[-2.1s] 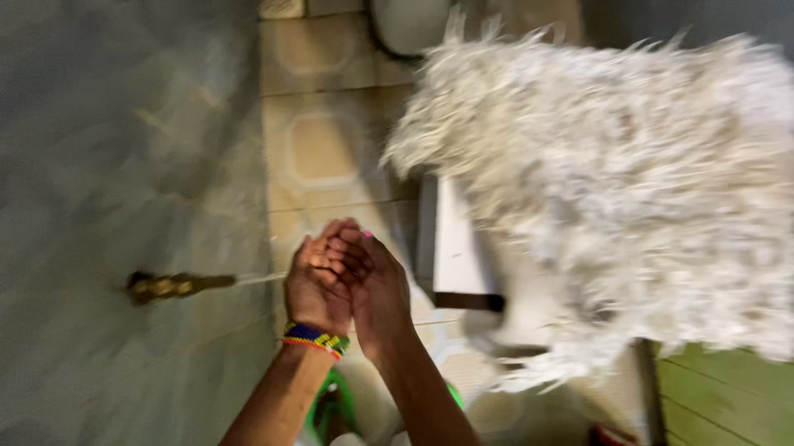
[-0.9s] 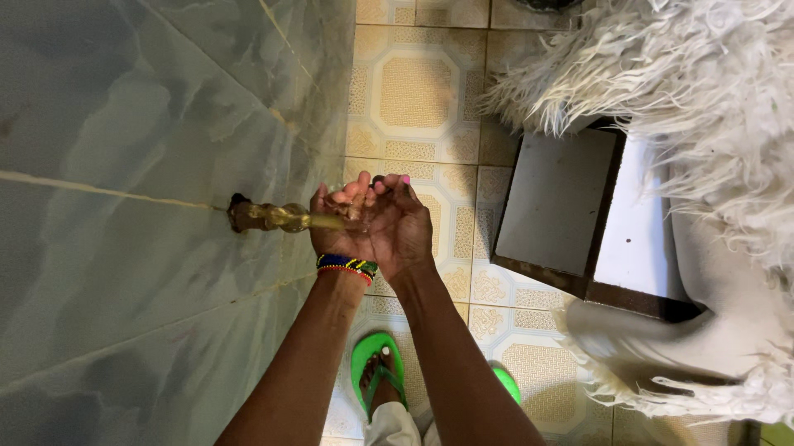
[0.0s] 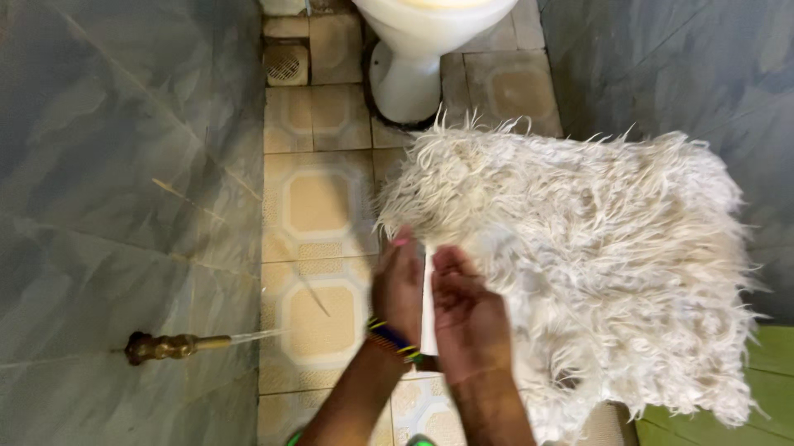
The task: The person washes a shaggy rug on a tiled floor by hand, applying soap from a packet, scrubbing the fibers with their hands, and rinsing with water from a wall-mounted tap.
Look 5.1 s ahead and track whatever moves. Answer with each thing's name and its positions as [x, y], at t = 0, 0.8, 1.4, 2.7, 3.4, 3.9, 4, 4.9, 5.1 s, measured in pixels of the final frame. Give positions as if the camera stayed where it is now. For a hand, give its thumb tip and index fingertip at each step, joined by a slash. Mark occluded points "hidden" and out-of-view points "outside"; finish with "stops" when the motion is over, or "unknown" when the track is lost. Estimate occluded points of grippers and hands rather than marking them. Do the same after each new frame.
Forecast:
left hand: [399, 244]/[408, 227] [238, 298]/[255, 316] [248, 293]/[262, 312] [725, 277]/[691, 254] [248, 322]/[262, 302] [246, 286]/[261, 303] [246, 284]/[261, 300] [291, 296]/[305, 324] [381, 305]/[406, 352]
right hand: [455, 279]/[449, 254] [305, 276]/[291, 291] [312, 278]/[297, 291] [739, 304]/[740, 297] [318, 289]/[296, 292] [314, 270]/[298, 280] [314, 269]/[300, 280] [362, 305]/[348, 317] [478, 340]/[462, 335]

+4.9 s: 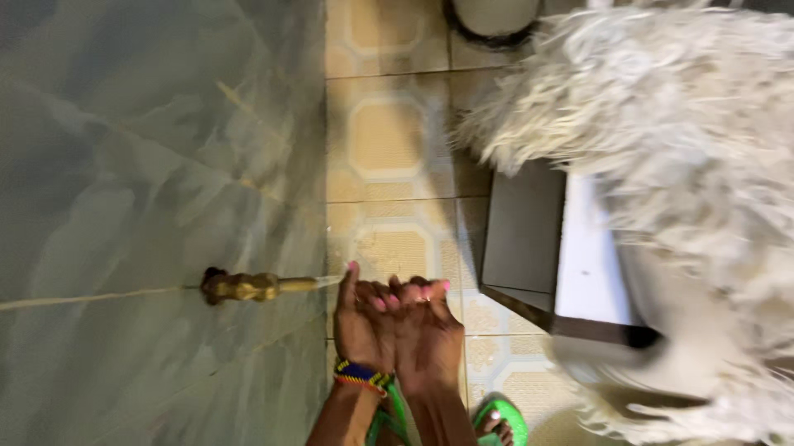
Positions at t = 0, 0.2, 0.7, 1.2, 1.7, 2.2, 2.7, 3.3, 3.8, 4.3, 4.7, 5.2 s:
left hand: [349, 264]/[368, 301] [493, 291]/[543, 364] outside [304, 295]/[327, 275] [284, 247]/[303, 266] [292, 246]/[305, 260] [320, 259]/[342, 275] [742, 124]/outside [428, 214]/[440, 202] [292, 254]/[308, 263] [280, 243]/[298, 265] [286, 242]/[302, 266]
right hand: [442, 282]/[425, 296] [622, 345]/[602, 338] outside [403, 279]/[377, 276] [364, 235]/[338, 246] [371, 238]/[352, 248] [401, 264]/[388, 272] outside [554, 224]/[537, 215] [372, 244]/[346, 249] [368, 235]/[349, 248] [371, 233]/[352, 248]

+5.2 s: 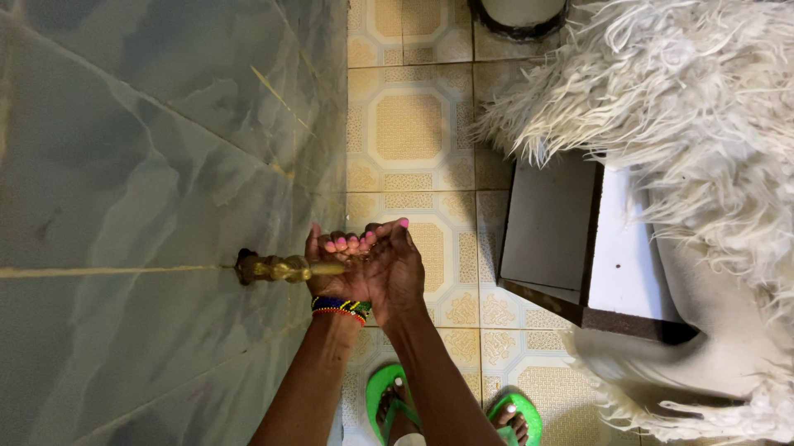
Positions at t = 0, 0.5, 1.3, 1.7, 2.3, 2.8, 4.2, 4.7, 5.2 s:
brass tap handle: [290, 269] [290, 269] [290, 269] [290, 269] [297, 283] [154, 345] hidden hidden hidden
left hand: [311, 227]/[329, 253] [418, 245]/[434, 290] [741, 208]/[690, 169] [243, 272]/[257, 279] [323, 284]/[326, 272] [189, 305]/[220, 295] outside outside outside
right hand: [404, 220]/[384, 236] [535, 281]/[518, 294] outside [403, 285]/[393, 275] [390, 311]/[381, 310] [452, 383]/[440, 370] outside outside outside

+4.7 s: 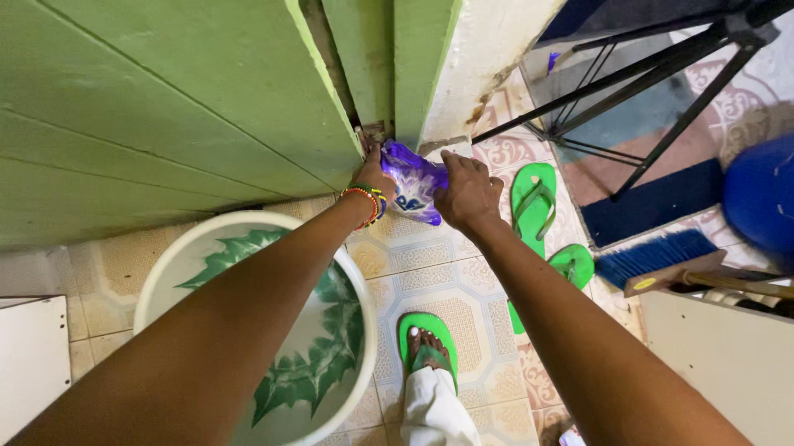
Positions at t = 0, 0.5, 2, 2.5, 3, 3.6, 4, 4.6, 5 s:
purple detergent packet: [413, 183] [408, 195] [420, 210] [426, 234] [437, 225] [441, 227] [431, 218] [414, 248] [417, 212]
left hand: [387, 183]/[377, 146] [379, 152]/[386, 170] [399, 202]/[379, 206] [385, 220]/[387, 223] [405, 231]/[409, 235] [418, 233]/[419, 233] [420, 219]/[408, 219] [375, 261]/[378, 265] [378, 218]/[379, 219]
right hand: [442, 189]/[444, 153] [451, 186]/[446, 190] [448, 199]/[443, 181] [440, 216]/[435, 214] [434, 198]/[443, 195] [431, 200]/[435, 197] [415, 196]/[416, 198] [405, 199]/[413, 197] [429, 213]/[421, 223]

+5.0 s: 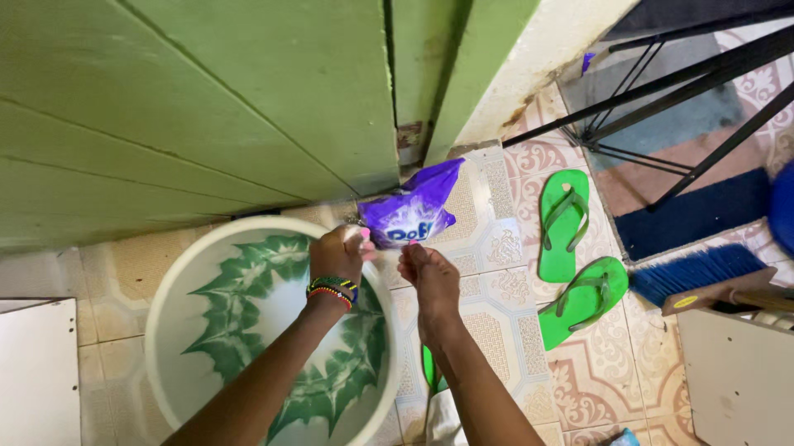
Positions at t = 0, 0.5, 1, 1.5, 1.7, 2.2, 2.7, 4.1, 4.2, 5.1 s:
left hand: [361, 233]/[362, 233] [320, 306]/[336, 293] outside unknown
right hand: [415, 245]/[404, 252] [349, 255]/[317, 268] outside unknown

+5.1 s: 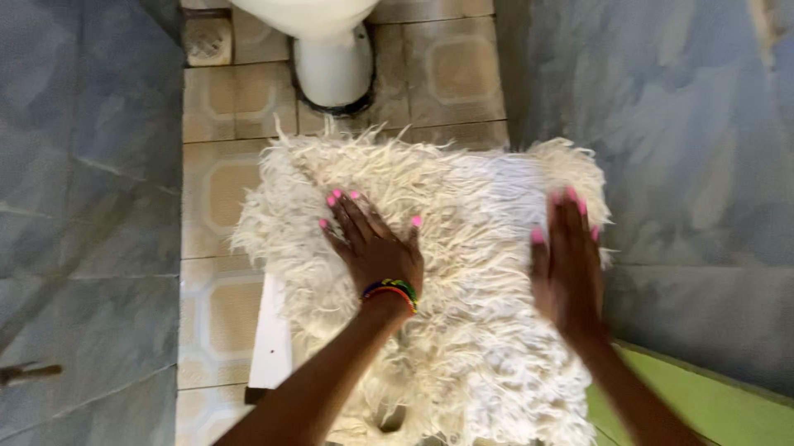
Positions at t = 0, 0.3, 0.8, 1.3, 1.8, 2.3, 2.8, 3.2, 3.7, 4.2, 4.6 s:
left hand: [420, 218]/[369, 189] [463, 362]/[484, 316] [318, 183]/[268, 174] [322, 240]/[292, 208] [310, 254]/[281, 233] [314, 232]/[295, 205] [327, 241]/[289, 214] [348, 221]/[346, 181] [324, 216]/[280, 181] [341, 284]/[336, 237] [332, 239]/[311, 199]
right hand: [537, 236]/[556, 197] [486, 391]/[517, 355] [369, 192]/[393, 154] [349, 321]/[347, 275] [329, 278]/[322, 241] [318, 254]/[312, 214] [346, 343]/[340, 297] [350, 284]/[355, 244] [353, 387]/[354, 336] [348, 219]/[352, 182] [349, 286]/[356, 243]

